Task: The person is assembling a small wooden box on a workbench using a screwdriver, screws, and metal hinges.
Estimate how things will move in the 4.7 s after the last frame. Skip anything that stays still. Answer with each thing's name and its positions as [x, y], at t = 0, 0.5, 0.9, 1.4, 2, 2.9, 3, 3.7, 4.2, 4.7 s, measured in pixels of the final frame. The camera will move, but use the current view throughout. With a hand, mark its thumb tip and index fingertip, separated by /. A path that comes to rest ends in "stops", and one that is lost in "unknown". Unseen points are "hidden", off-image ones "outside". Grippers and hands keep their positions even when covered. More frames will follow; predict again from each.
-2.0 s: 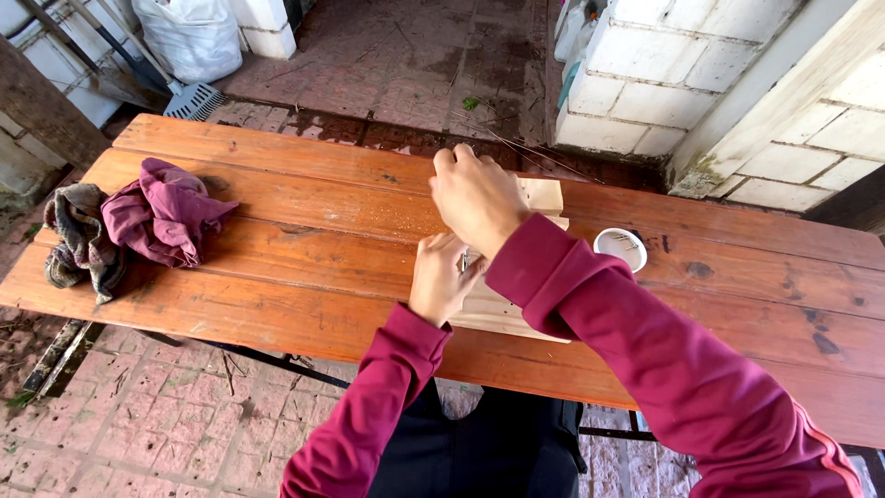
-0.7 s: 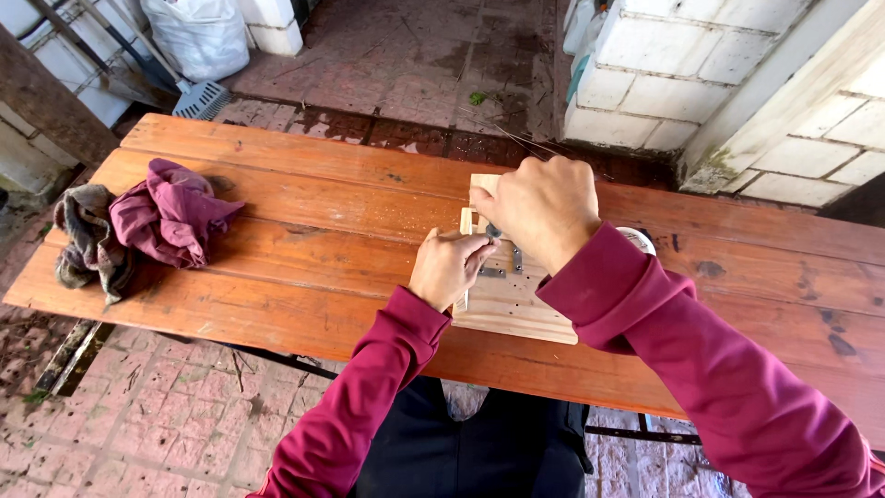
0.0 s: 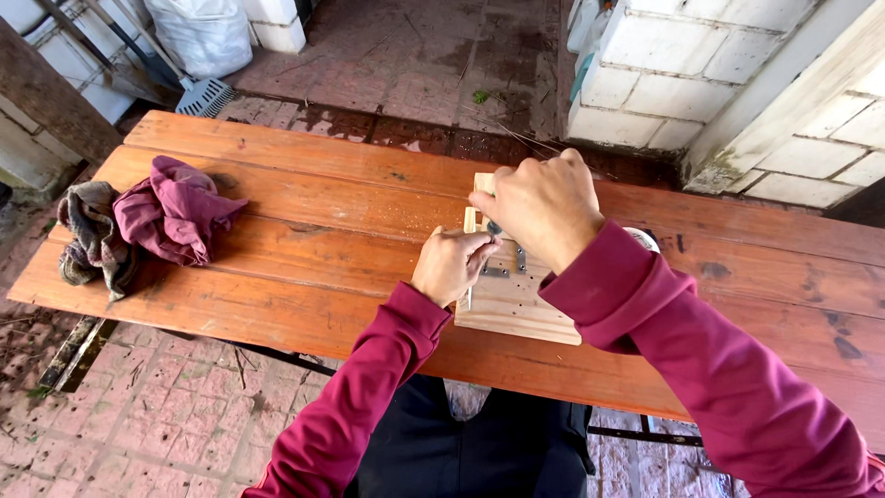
screwdriver with black and green handle: [494, 228] [500, 233] [504, 231] [494, 230] [604, 273] [581, 304] [579, 303] stops
partly assembled wooden box: [516, 288] [516, 288] [516, 288] [516, 288] [537, 280] [549, 278] [548, 279] [543, 277] stops
left hand: [496, 249]/[495, 245] [498, 254]/[496, 251] [501, 255]/[499, 251] [493, 254]/[494, 251] [460, 260]/[455, 228] [477, 307]/[466, 235] stops
right hand: [473, 203]/[513, 201] [498, 226]/[511, 205] [491, 198]/[531, 205] [473, 208]/[514, 205] [630, 289]/[633, 281] [581, 314]/[578, 299] [577, 314]/[575, 298] [575, 315]/[572, 298] [580, 315]/[576, 296] [579, 311]/[575, 290]

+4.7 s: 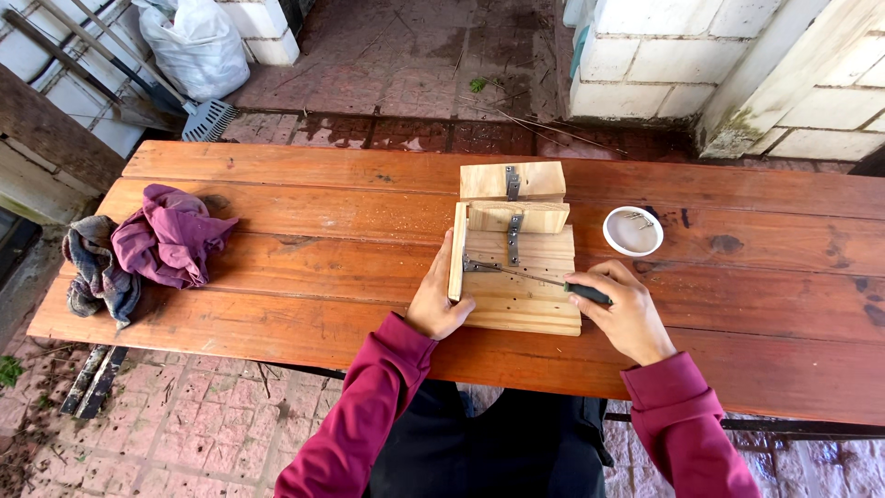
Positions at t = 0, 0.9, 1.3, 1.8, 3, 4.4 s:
screwdriver with black and green handle: [561, 285] [556, 268] [552, 269] [620, 319] [630, 336] [630, 336]
partly assembled wooden box: [514, 268] [516, 266] [518, 264] [513, 266] [516, 268] [475, 298]
left hand: [465, 300]/[451, 230] [466, 298]/[454, 229] [469, 300]/[454, 230] [468, 287]/[438, 227] [483, 361]/[492, 348] [428, 343]/[389, 308]
right hand: [574, 296]/[568, 275] [568, 279]/[566, 266] [568, 289]/[565, 271] [633, 333]/[635, 312] [632, 215]/[637, 212] [543, 284]/[561, 284]

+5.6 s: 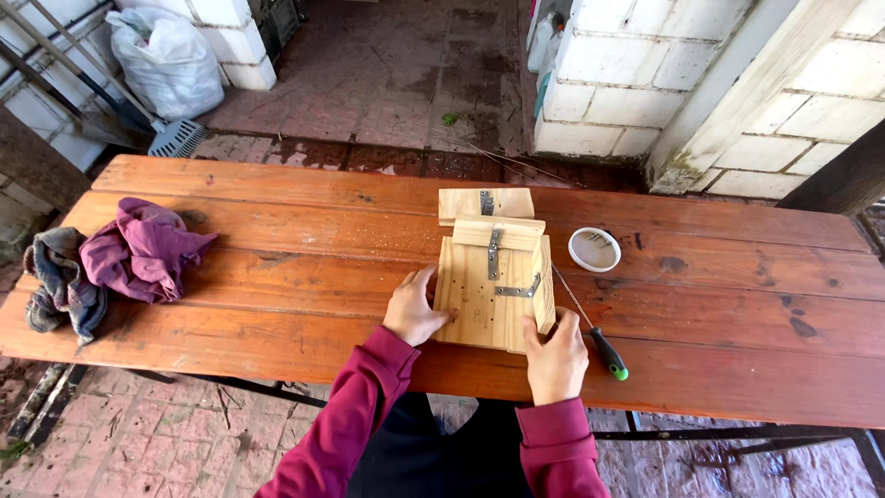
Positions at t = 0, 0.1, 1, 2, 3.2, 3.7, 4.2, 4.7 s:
wooden side panel with metal bracket: [485, 203] [485, 203] [484, 146] [438, 295] [443, 268] stops
left hand: [452, 308]/[436, 265] [454, 287]/[438, 245] [469, 166]/[470, 169] [464, 341]/[472, 314] [456, 273]/[439, 254] [450, 267]/[437, 237] [450, 274]/[440, 242] [448, 274]/[440, 244]
right hand: [528, 323]/[555, 315] [526, 321]/[555, 311] [512, 352]/[562, 322] [480, 326]/[472, 304] [453, 335]/[450, 308] [463, 320]/[466, 289] [460, 323]/[472, 291] [592, 296]/[579, 283]

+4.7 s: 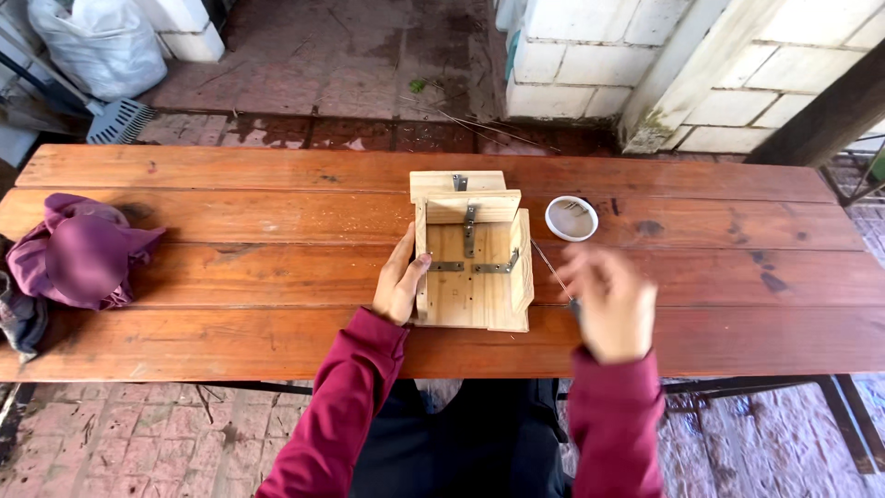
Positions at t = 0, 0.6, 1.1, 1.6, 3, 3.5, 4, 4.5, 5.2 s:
screwdriver with black and green handle: [564, 290] [564, 290] [564, 290] [564, 290] [564, 290] [564, 290] [564, 290] [588, 281] [480, 218]
right hand: [574, 268]/[560, 255] [569, 207]/[567, 203] [494, 232]/[488, 225] [453, 262]/[446, 251] [440, 269]/[445, 258] [440, 267]/[444, 260] [439, 289]/[452, 264] [603, 312]/[618, 294] [505, 192]/[501, 172]

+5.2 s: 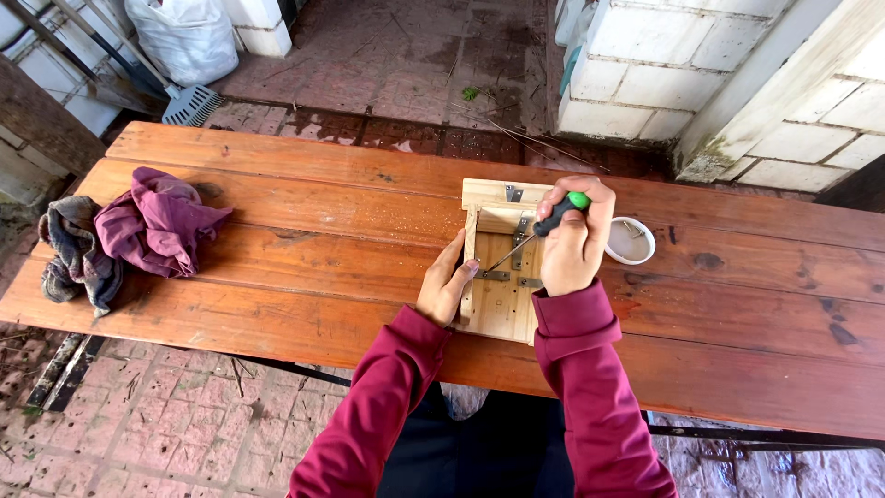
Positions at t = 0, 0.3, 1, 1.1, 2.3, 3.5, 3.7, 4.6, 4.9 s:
screwdriver with black and green handle: [538, 232] [530, 233] [509, 225] [510, 222] [497, 212] [484, 217] [499, 205] stops
wooden side panel with metal bracket: [470, 256] [470, 255] [470, 259] [471, 259] [470, 259] [469, 293] stops
left hand: [471, 261]/[465, 229] [472, 261]/[465, 230] [473, 261]/[466, 229] [474, 260]/[466, 229] [474, 258]/[466, 229] [486, 233]/[491, 228] [500, 227]/[502, 223] [498, 231]/[504, 231] [496, 234]/[501, 233]
right hand: [569, 209]/[568, 189] [558, 209]/[552, 192] [487, 190]/[509, 186] [488, 181]/[518, 191] [497, 208]/[492, 186] [457, 173]/[498, 188] [494, 179]/[519, 182] [474, 156]/[518, 169] [497, 179]/[508, 176]

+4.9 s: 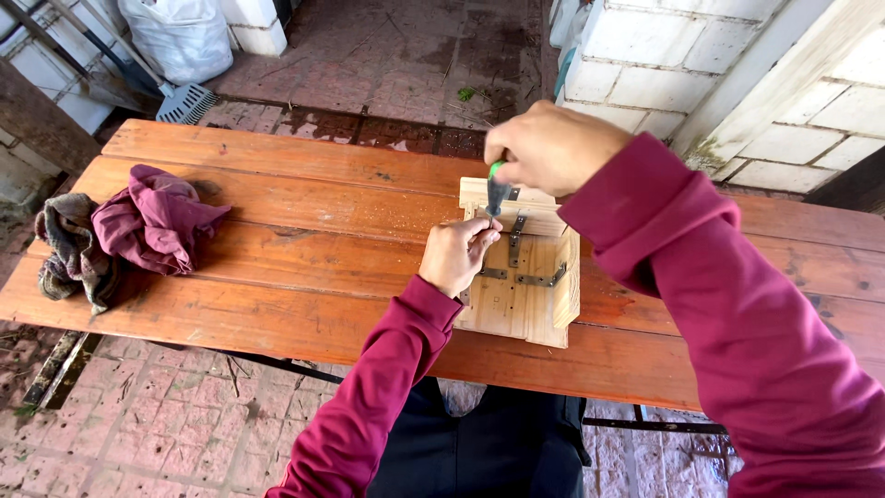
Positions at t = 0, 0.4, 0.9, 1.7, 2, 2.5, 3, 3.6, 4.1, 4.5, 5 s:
screwdriver with black and green handle: [495, 199] [498, 200] [503, 199] [504, 203] [505, 204] [520, 227] [507, 234] [672, 232] [593, 285] [609, 283] hidden
wooden side panel with metal bracket: [466, 292] [466, 292] [466, 292] [466, 292] [466, 292] [470, 261] stops
left hand: [493, 233]/[498, 232] [496, 235]/[498, 233] [498, 234]/[500, 233] [500, 239]/[503, 237] [502, 241]/[505, 239] [474, 238]/[461, 207] [477, 248]/[466, 211] [458, 234]/[458, 212] [450, 231]/[457, 213] [453, 232]/[458, 214] [462, 238]/[462, 215]
right hand: [494, 178]/[505, 175] [484, 155]/[519, 169] [492, 160]/[526, 177] [507, 174]/[519, 176] [494, 164]/[531, 178] [526, 205]/[536, 191] [514, 230]/[522, 222] [677, 247]/[681, 241] [604, 285]/[624, 292] [622, 221]/[622, 217] [576, 217]/[572, 208]

